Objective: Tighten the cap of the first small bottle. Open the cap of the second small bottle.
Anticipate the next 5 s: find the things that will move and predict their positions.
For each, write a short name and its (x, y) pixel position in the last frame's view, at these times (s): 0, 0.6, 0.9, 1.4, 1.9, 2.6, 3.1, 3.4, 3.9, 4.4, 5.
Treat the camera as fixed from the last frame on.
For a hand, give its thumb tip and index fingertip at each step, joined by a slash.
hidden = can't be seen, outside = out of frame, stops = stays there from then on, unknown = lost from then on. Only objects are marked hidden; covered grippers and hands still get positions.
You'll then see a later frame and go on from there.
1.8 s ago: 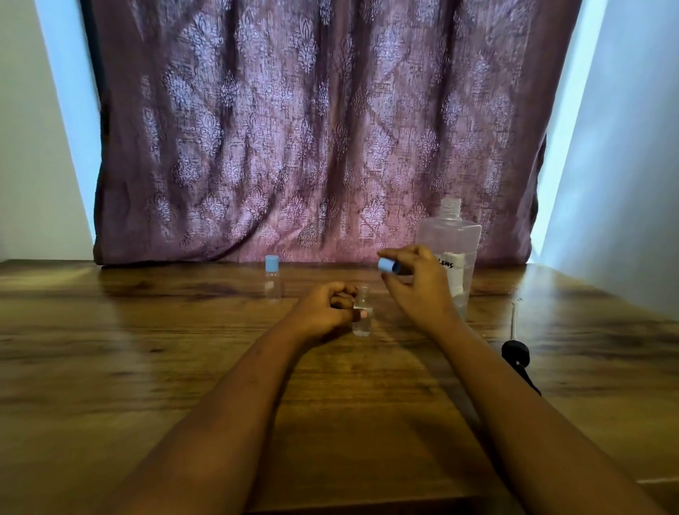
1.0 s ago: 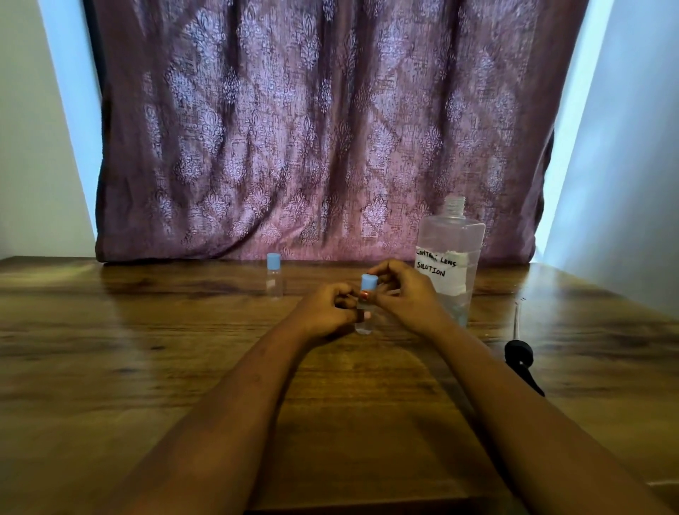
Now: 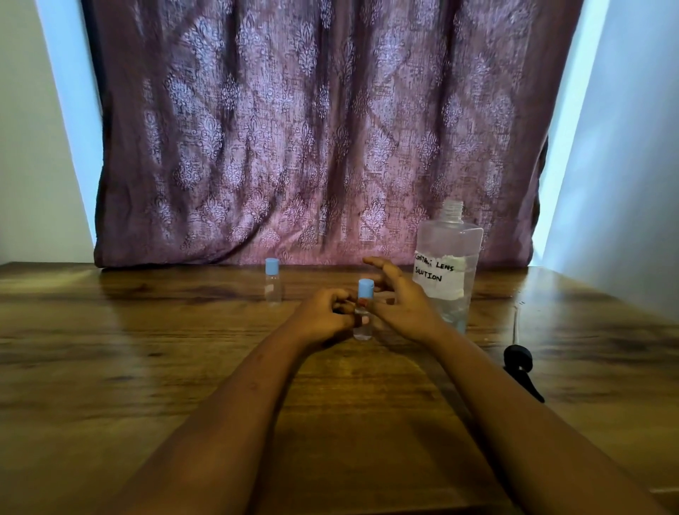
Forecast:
small clear bottle: (363, 321) (365, 321) (365, 321) (364, 321) (365, 321) (366, 320) (364, 316) (357, 292) (357, 291) (357, 291) hidden
light blue cap: (365, 289) (368, 288) (369, 288) (367, 289) (368, 288) (368, 287) (365, 286) (360, 264) stops
small clear bottle: (273, 289) (273, 289) (273, 289) (273, 289) (273, 289) (273, 289) (273, 289) (273, 289) (273, 289) (310, 298) (354, 309)
light blue cap: (272, 267) (272, 267) (272, 267) (272, 267) (272, 267) (272, 267) (272, 267) (272, 267) (272, 267) (271, 267) (359, 280)
left hand: (373, 321)/(375, 306) (373, 322)/(373, 305) (372, 320)/(377, 301) (373, 323)/(377, 303) (374, 320)/(379, 302) (375, 316)/(374, 304) (363, 329)/(362, 302) (306, 275)/(303, 262) (262, 277)/(249, 258) (266, 280)/(254, 267) (360, 319)/(355, 305)
right hand: (357, 298)/(364, 255) (358, 295)/(368, 256) (360, 294)/(367, 254) (356, 298)/(367, 263) (355, 293)/(362, 259) (363, 294)/(362, 278) (351, 308)/(354, 293) (349, 279)/(359, 265) (338, 270)/(366, 232) (270, 275)/(268, 257) (354, 286)/(355, 271)

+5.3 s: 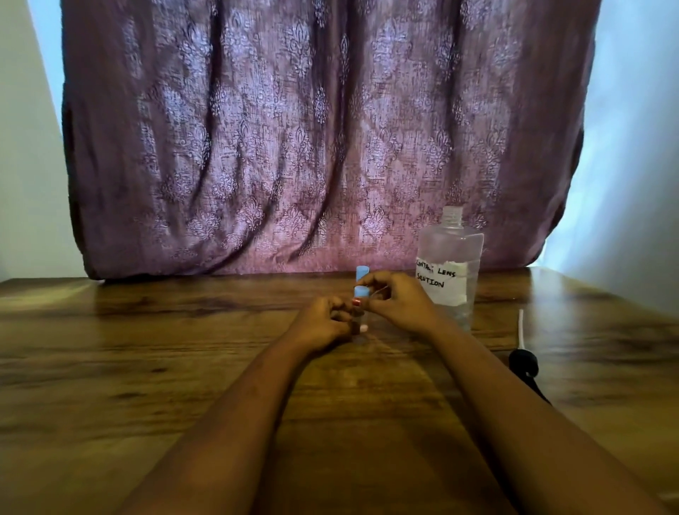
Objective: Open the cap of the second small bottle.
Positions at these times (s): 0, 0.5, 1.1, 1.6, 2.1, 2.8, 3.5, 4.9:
light blue cap: (361, 292) (362, 293) (360, 294) (362, 290) (361, 291) (361, 291) (361, 290) (377, 279)
right hand: (355, 301)/(354, 285) (361, 299)/(356, 283) (356, 300)/(349, 276) (351, 295)/(350, 275) (346, 302)/(353, 279) (349, 302)/(353, 281) (351, 298)/(351, 277) (366, 281)/(367, 269)

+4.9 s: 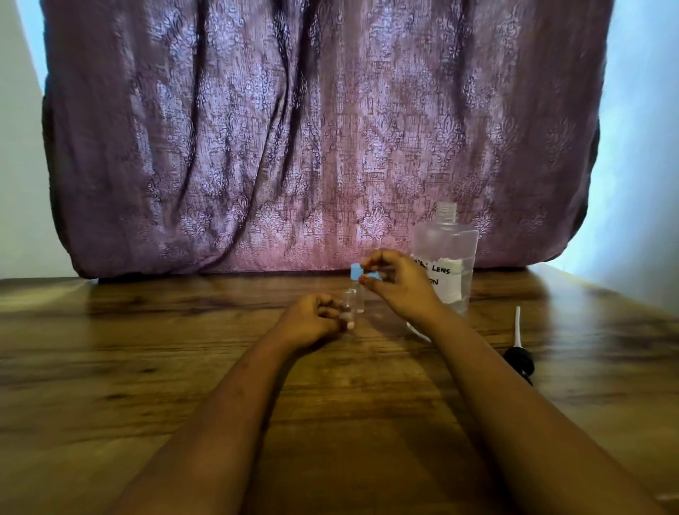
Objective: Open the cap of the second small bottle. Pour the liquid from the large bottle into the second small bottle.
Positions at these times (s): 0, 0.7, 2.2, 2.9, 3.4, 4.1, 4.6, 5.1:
light blue cap: (371, 277) (368, 316) (367, 323) stops
large clear contact lens solution bottle: (443, 270) (443, 270) (413, 282) (415, 281) (416, 275) (417, 271) stops
left hand: (344, 332)/(346, 314) (343, 331)/(340, 313) (351, 328)/(354, 300) (354, 326)/(355, 298) (353, 327)/(355, 300) (352, 326)/(353, 306) stops
right hand: (360, 279)/(361, 266) (360, 328)/(363, 313) (393, 293)/(385, 255) (405, 295)/(381, 254) (406, 287)/(377, 253) (407, 284)/(377, 250) stops

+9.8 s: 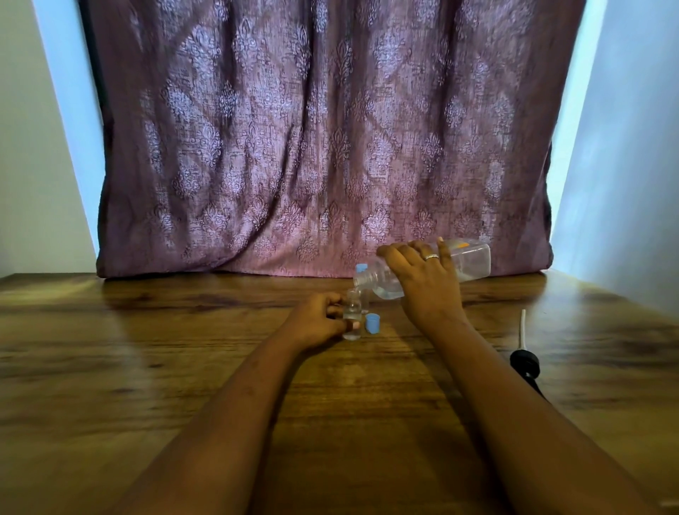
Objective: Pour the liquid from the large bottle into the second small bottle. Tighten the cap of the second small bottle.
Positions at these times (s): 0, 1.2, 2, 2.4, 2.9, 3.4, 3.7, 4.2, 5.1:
light blue cap: (372, 323) (372, 323) (372, 323) (372, 323) (372, 323) (372, 323) (372, 323) (372, 323) (361, 300)
right hand: (411, 281)/(383, 249) (411, 281)/(383, 250) (412, 281)/(383, 250) (413, 283)/(383, 250) (413, 284)/(383, 248) (388, 266)/(428, 225) (398, 253)/(445, 219) (399, 252)/(444, 207) (367, 288)/(356, 285)

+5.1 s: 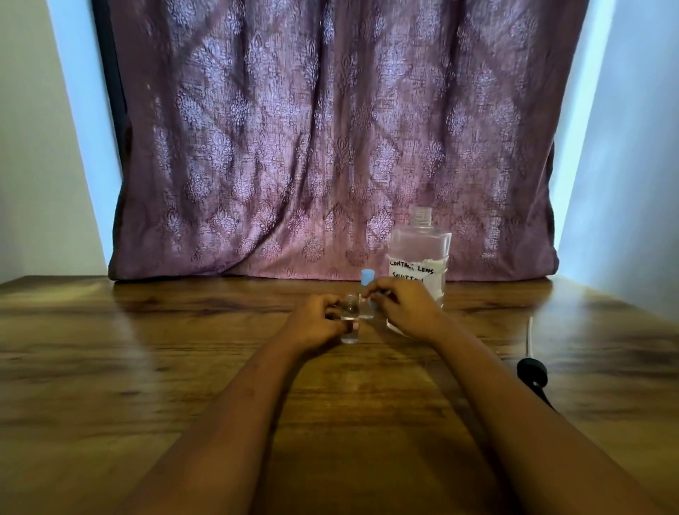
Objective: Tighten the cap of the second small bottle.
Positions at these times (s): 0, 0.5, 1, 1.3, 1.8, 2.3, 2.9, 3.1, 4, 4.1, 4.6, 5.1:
small clear bottle: (350, 321) (356, 323) (356, 324) (357, 325) (357, 326) (358, 325) (357, 324) (357, 325) (350, 323) (351, 323) (341, 314) (326, 308)
light blue cap: (366, 306) (360, 292) (357, 295) (358, 294) (356, 295) (358, 294) (357, 294) (357, 294) (354, 293) (354, 293) (340, 286) (325, 281)
left hand: (356, 328)/(356, 308) (368, 328)/(367, 311) (370, 327)/(368, 310) (366, 328)/(366, 311) (365, 328)/(364, 312) (371, 329)/(369, 307) (368, 328)/(369, 312) (370, 327)/(370, 307) (365, 322)/(357, 312) (364, 324)/(355, 309) (334, 326)/(329, 289) (316, 303)/(318, 288)
right hand: (372, 294)/(361, 291) (359, 288)/(354, 281) (363, 295)/(350, 278) (353, 301)/(358, 283) (347, 304)/(357, 265) (351, 300)/(354, 261) (354, 299)/(352, 263) (352, 300)/(354, 269) (349, 300)/(349, 283) (344, 298)/(352, 278) (336, 301)/(337, 289) (322, 297)/(329, 286)

